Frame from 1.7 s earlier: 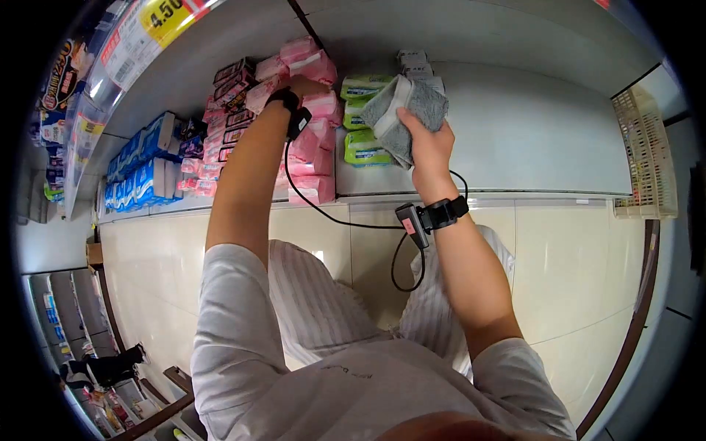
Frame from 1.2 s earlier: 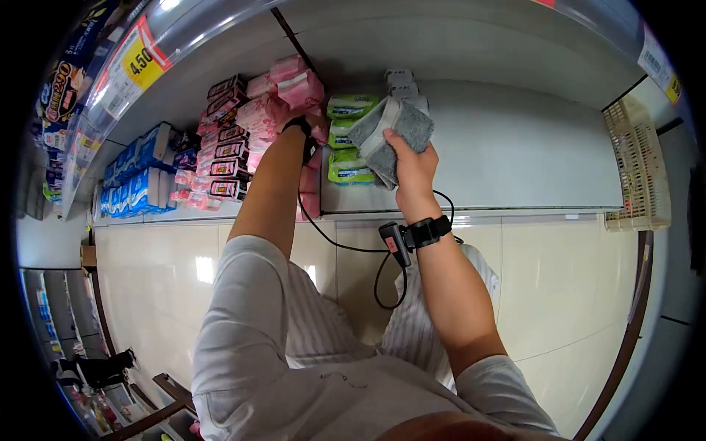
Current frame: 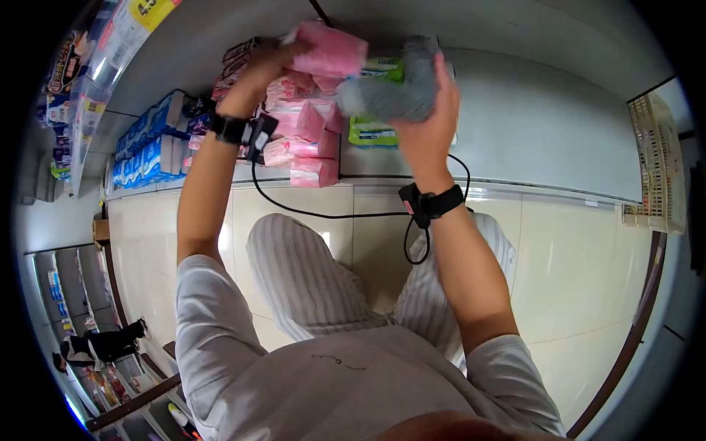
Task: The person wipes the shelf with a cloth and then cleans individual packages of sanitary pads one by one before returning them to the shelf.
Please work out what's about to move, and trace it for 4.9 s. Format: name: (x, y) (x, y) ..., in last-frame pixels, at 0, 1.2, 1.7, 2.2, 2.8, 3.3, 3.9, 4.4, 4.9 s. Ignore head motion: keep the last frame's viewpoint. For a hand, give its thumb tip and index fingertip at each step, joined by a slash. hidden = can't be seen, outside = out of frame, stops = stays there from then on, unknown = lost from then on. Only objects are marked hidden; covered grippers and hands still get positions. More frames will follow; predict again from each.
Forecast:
gray cleaning cloth: (397, 90) (351, 141) (436, 93) (441, 92) (433, 92) (425, 93) (420, 95) (419, 96) (414, 94)
pink sanitary pad pack: (329, 51) (330, 98) (320, 61) (328, 81) (327, 82) stops
left hand: (307, 44)/(309, 40) (311, 101)/(337, 105) (311, 56)/(309, 43) (331, 80)/(317, 64) (327, 79)/(313, 72) (331, 76)/(314, 73) (334, 77)/(316, 70) (330, 82)/(311, 65) (325, 83)/(310, 79)
right hand: (384, 103)/(435, 55) (336, 148)/(381, 66) (453, 79)/(451, 72) (460, 80)/(449, 74) (449, 81)/(438, 75) (441, 81)/(431, 75) (436, 81)/(426, 75) (432, 81)/(422, 76) (427, 80)/(416, 74)

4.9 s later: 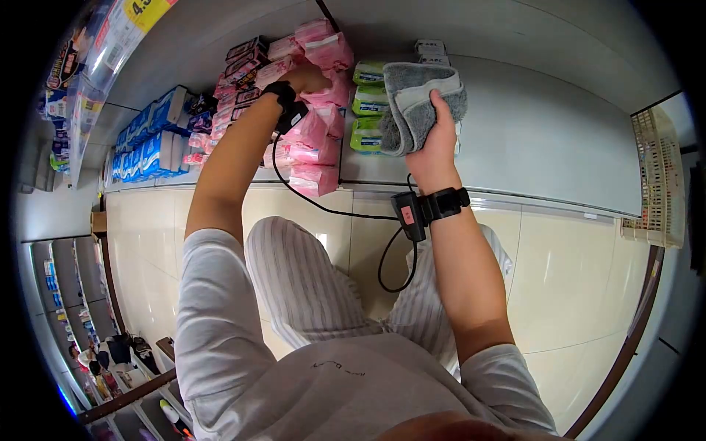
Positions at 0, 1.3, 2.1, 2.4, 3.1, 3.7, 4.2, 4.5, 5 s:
gray cleaning cloth: (419, 103) (417, 104) (428, 104) (448, 99) (411, 124) (387, 116) (440, 94) stops
pink sanitary pad pack: hidden hidden (329, 51) (328, 49) (376, 154) (345, 92) (321, 66) (321, 77) hidden
left hand: (329, 86)/(313, 81) (333, 73)/(318, 68) (333, 56)/(327, 35) (338, 56)/(333, 31) (361, 163)/(374, 134) (321, 117)/(332, 74) (307, 77)/(310, 46) (314, 69)/(322, 59) (339, 50)/(324, 53)
right hand: (434, 89)/(423, 82) (429, 92)/(418, 86) (449, 93)/(428, 88) (481, 98)/(449, 85) (393, 111)/(384, 94) (403, 93)/(376, 87) (459, 88)/(439, 74) stops

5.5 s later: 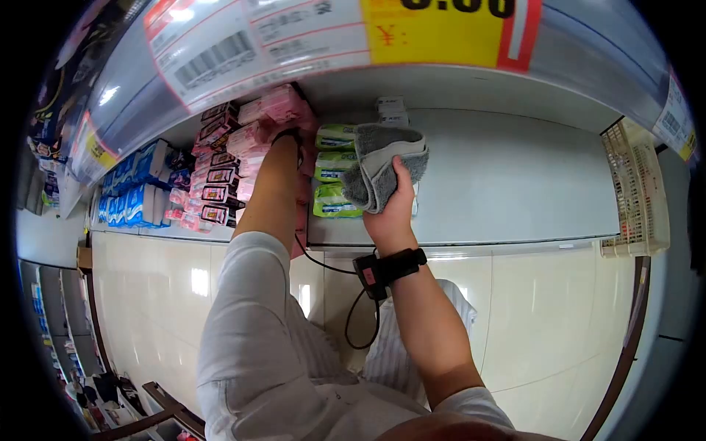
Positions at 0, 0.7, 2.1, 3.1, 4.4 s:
gray cleaning cloth: (384, 162) (387, 162) (351, 194) (412, 163) (396, 162)
pink sanitary pad pack: hidden (299, 126) (299, 233) (300, 114) hidden
left hand: (308, 125)/(293, 125) (304, 123)/(289, 122) (283, 264)/(306, 196) (288, 97)/(288, 99) (292, 86)/(275, 80)
right hand: (401, 156)/(385, 144) (403, 155)/(388, 144) (346, 162)/(318, 168) (437, 160)/(409, 143) (419, 158)/(395, 143)

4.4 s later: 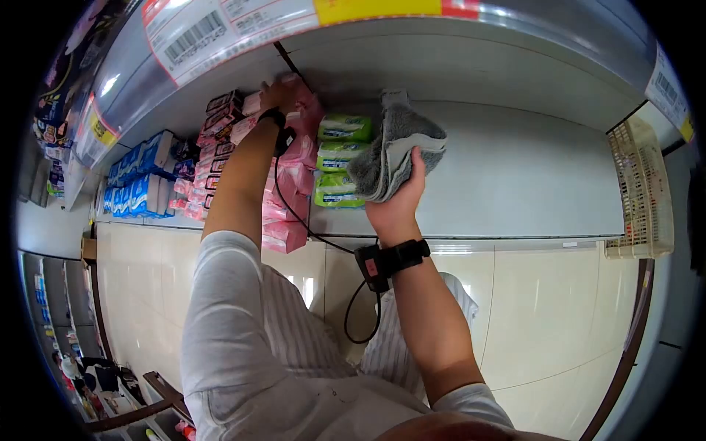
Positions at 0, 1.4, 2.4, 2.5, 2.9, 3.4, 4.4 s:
gray cleaning cloth: (397, 151) (308, 191) (368, 152) (383, 151) (389, 152) (385, 155) (382, 190)
pink sanitary pad pack: (291, 92) (311, 150) (266, 99) (268, 96) (299, 111) hidden hidden
left hand: (296, 77)/(280, 71) (312, 161)/(323, 138) (270, 91)/(245, 79) (272, 85)/(248, 75) (305, 112)/(278, 95) (320, 78)/(307, 71) (329, 71)/(319, 61)
right hand: (420, 147)/(396, 132) (310, 197)/(341, 136) (377, 147)/(366, 137) (390, 146)/(379, 137) (401, 146)/(389, 136) (396, 149)/(384, 138) (416, 149)/(394, 144)

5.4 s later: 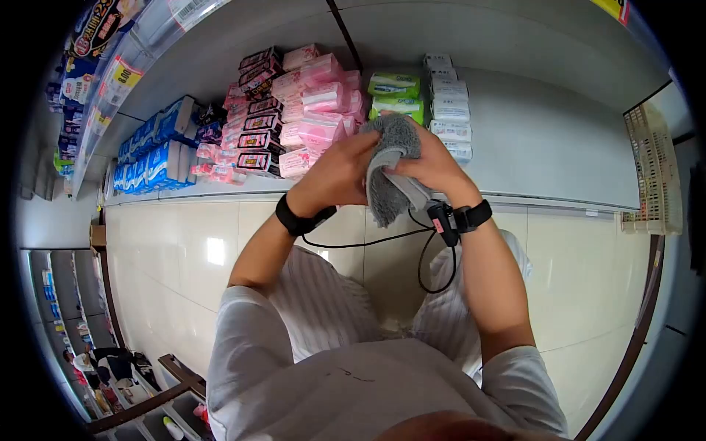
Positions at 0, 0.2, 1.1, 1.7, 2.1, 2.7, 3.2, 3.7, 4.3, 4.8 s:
gray cleaning cloth: (393, 165) (392, 168) (410, 120) (447, 116) (451, 115) (446, 117) (428, 118) (429, 119) (431, 119) (425, 119)
pink sanitary pad pack: hidden hidden (390, 103) (377, 47) (355, 44) (350, 59) (346, 59) (348, 53) (342, 53) (342, 60)
left hand: (379, 189)/(386, 146) (373, 188)/(379, 153) (368, 104)/(391, 112) (360, 39)/(356, 40) (357, 37)/(343, 29) (352, 48)/(323, 44) (330, 64)/(307, 51) (341, 66)/(343, 47) (335, 51)/(311, 43) (334, 93)/(325, 61)
right hand: (386, 175)/(383, 114) (387, 170)/(386, 109) (400, 137)/(439, 79) (451, 107)/(455, 104) (455, 106)/(454, 107) (450, 106)/(449, 107) (432, 109)/(433, 109) stops

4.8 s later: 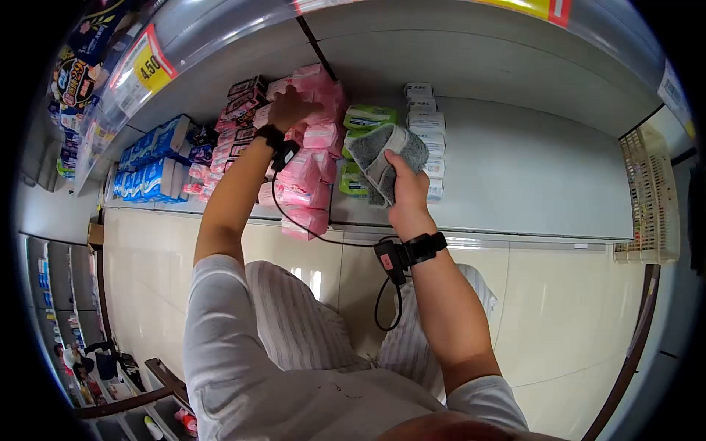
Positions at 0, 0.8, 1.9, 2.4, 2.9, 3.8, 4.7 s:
gray cleaning cloth: (387, 158) (388, 157) (381, 155) (390, 158) (398, 146) (222, 195) (190, 222)
pink sanitary pad pack: (304, 223) (304, 223) (302, 198) (310, 191) (310, 191) hidden hidden
pale pink printed pad pack: hidden (276, 188) (276, 188) (276, 188) (276, 188) hidden (228, 191)
left hand: (312, 125)/(305, 93) (310, 160)/(290, 133) (296, 201)/(268, 180) (321, 141)/(278, 122) (277, 183)/(254, 165) (214, 189)/(228, 169) (177, 219)/(185, 202)
right hand: (391, 150)/(397, 149) (393, 148)/(398, 147) (384, 149)/(391, 149) (394, 151)/(402, 144) (400, 138)/(397, 136) (199, 195)/(195, 164) (233, 202)/(237, 176)

